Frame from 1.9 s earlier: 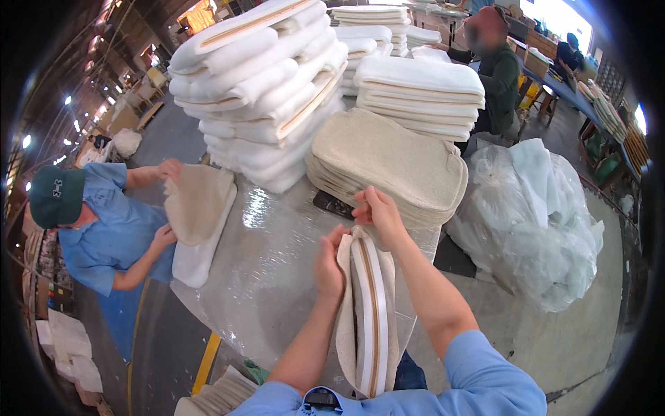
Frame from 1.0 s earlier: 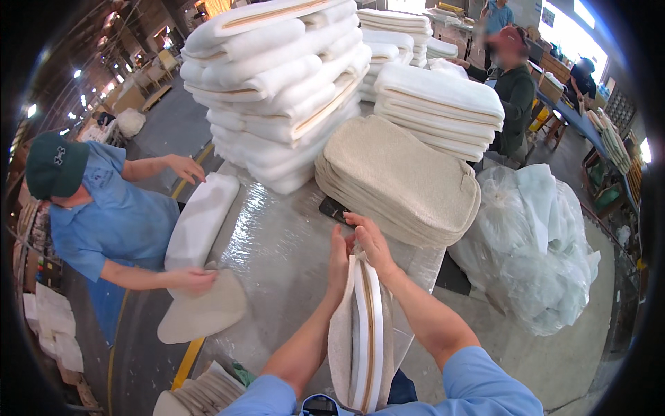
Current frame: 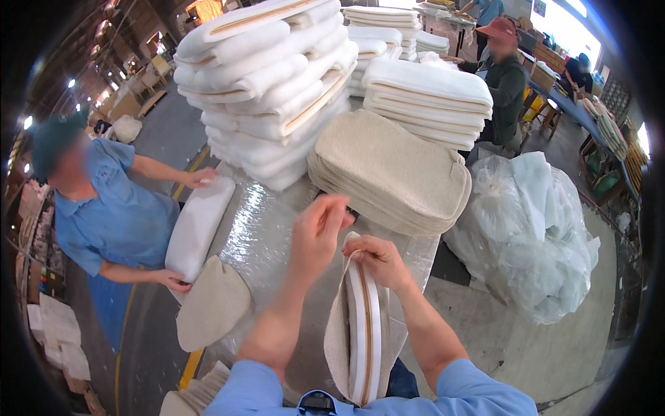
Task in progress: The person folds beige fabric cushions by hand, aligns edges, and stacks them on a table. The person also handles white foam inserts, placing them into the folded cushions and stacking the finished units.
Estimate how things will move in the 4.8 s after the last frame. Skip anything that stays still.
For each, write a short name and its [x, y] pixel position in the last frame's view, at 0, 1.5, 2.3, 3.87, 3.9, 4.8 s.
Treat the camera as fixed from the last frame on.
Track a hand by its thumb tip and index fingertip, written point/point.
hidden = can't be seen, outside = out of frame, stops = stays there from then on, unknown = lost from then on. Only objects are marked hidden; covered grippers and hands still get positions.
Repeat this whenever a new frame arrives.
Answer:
beige cushion cover with white foam insert: [359, 320] [366, 307] [365, 320] [353, 331] [354, 331] [365, 326]
left hand: [343, 207]/[349, 200] [362, 237]/[375, 255] [354, 240]/[366, 242] [400, 248]/[406, 246] [400, 249]/[406, 245] [350, 236]/[362, 242]
right hand: [351, 256]/[346, 250] [370, 280]/[366, 276] [360, 270]/[355, 266] [345, 282]/[342, 280] [344, 281]/[340, 280] [355, 275]/[352, 271]

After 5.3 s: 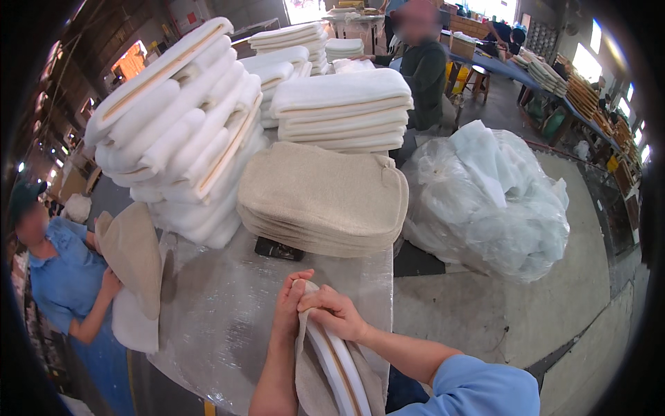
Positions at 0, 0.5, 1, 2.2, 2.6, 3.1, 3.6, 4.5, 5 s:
beige cushion cover with white foam insert: [335, 364] [339, 353] [342, 356] [333, 353] [333, 349] [327, 356] [326, 348] [331, 359] [319, 345]
left hand: [301, 283]/[307, 276] [277, 267]/[289, 256] [294, 262]/[295, 250] [292, 297]/[295, 294] [283, 255]/[291, 242] [282, 260]/[283, 245] [296, 300]/[290, 298] [360, 253]/[369, 255] [283, 270]/[304, 268]
right hand: [313, 313]/[303, 310] [301, 222]/[283, 233] [319, 246]/[289, 241] [318, 271]/[313, 276] [297, 228]/[278, 232] [301, 258]/[284, 243] [313, 292]/[292, 266] [311, 310]/[307, 308] [313, 314]/[311, 315]

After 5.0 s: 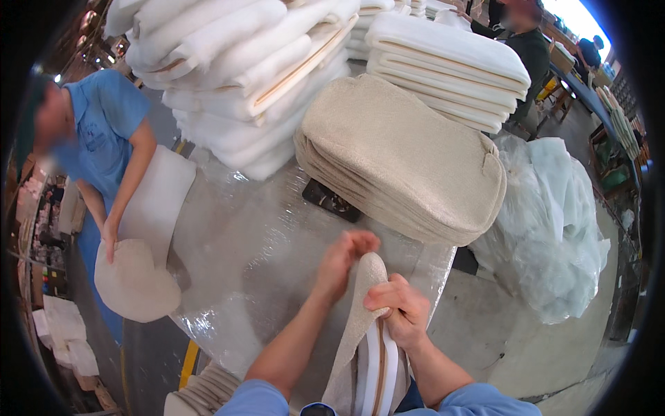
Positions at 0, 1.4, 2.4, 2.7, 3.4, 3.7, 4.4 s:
beige cushion cover with white foam insert: [367, 348] [378, 355] [366, 348] [359, 330] [361, 340] [341, 344] [339, 348]
left hand: [344, 232]/[369, 237] [376, 260]/[384, 264] [351, 256]/[363, 251] [342, 237]/[363, 236] [338, 253]/[364, 239] [294, 251]/[306, 244] [282, 397]/[262, 368]
right hand: [372, 309]/[369, 308] [366, 304]/[365, 299] [366, 292]/[352, 287] [364, 213]/[333, 221] [361, 269]/[376, 223] [415, 365]/[404, 351] [460, 266]/[431, 249]

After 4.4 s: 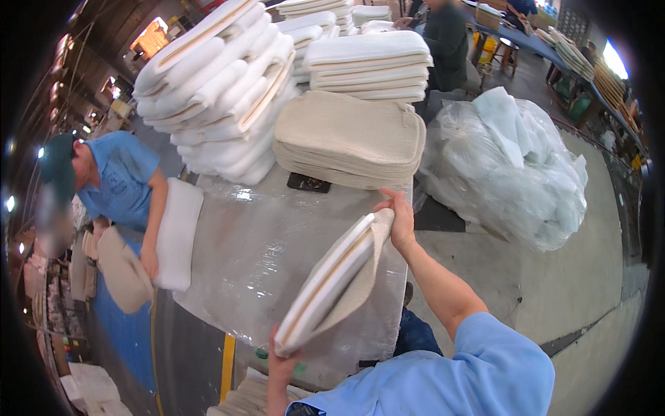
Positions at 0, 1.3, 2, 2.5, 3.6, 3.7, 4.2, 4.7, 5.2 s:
beige cushion cover with white foam insert: [335, 281] [362, 277] [359, 284] [354, 278] [359, 277] [364, 277] [353, 269] [356, 270] [360, 268]
left hand: [303, 349]/[283, 329] [343, 208]/[337, 194] [333, 212]/[331, 210] [334, 211]/[332, 202] [340, 206]/[338, 207] [343, 208]/[342, 208] [337, 214]/[337, 211] [342, 218]/[342, 216] [318, 233]/[318, 225]
right hand: [401, 189]/[380, 188] [345, 187]/[337, 192] [328, 192]/[332, 208] [351, 225]/[349, 199] [339, 195]/[335, 208] [342, 197]/[340, 209] [350, 216]/[352, 206] [349, 239]/[362, 241] [367, 195]/[355, 204]

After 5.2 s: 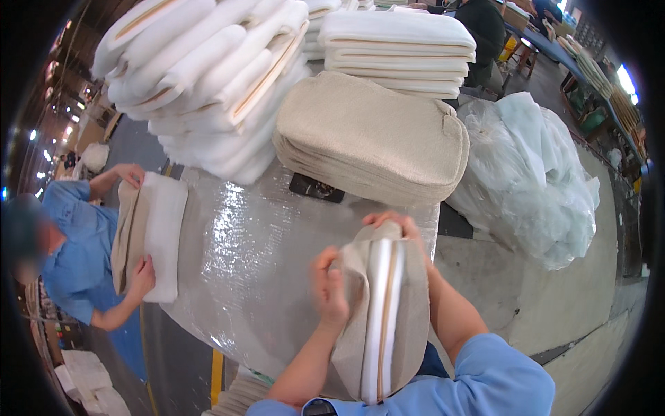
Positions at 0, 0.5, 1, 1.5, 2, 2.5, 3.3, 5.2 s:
beige cushion cover with white foam insert: [381, 310] [373, 311] [366, 320] [391, 365] [395, 354] [390, 337] [387, 321] [395, 344]
left hand: [333, 265]/[332, 254] [289, 344]/[297, 345] [268, 346]/[286, 342] [303, 405]/[317, 397] [306, 382]/[317, 376] [378, 321]/[365, 307] [388, 298]/[373, 289] [381, 325]/[369, 321]
right hand: [394, 217]/[378, 227] [432, 241]/[423, 240] [449, 244]/[425, 258] [470, 276]/[450, 292] [477, 290]/[456, 299] [465, 275]/[443, 275] [432, 313]/[411, 317] [419, 313]/[416, 312]

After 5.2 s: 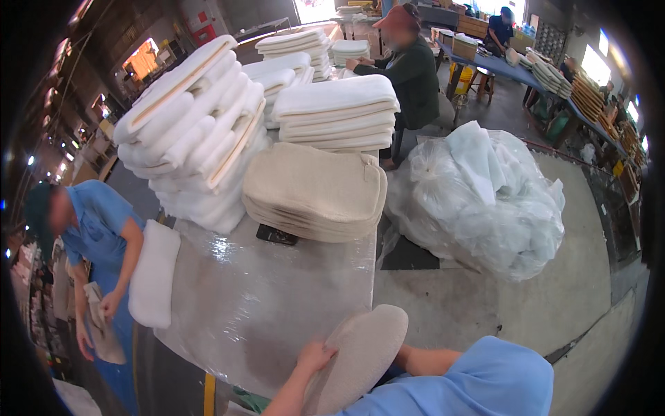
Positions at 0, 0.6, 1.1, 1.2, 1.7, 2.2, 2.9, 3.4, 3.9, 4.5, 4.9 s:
beige cushion cover with white foam insert: [356, 359] [372, 354] [341, 358] [342, 361] [307, 340] [322, 358] [354, 356] [367, 358] [365, 367] [362, 370] [369, 369]
left hand: [337, 341]/[329, 339] [331, 339]/[326, 344] [299, 374]/[293, 365] [294, 391]/[290, 385] [294, 356]/[295, 346] [311, 330]/[328, 337] [347, 344]/[335, 341] [367, 325]/[357, 327] [363, 325]/[355, 330] [378, 319]/[373, 321] [378, 323]/[372, 322]
right hand: [377, 331]/[378, 332] [399, 340]/[401, 337] [398, 337]/[383, 316] [385, 367]/[355, 357] [335, 362]/[324, 335] [355, 332]/[353, 318] [368, 349]/[365, 344] [392, 338]/[379, 329] unknown

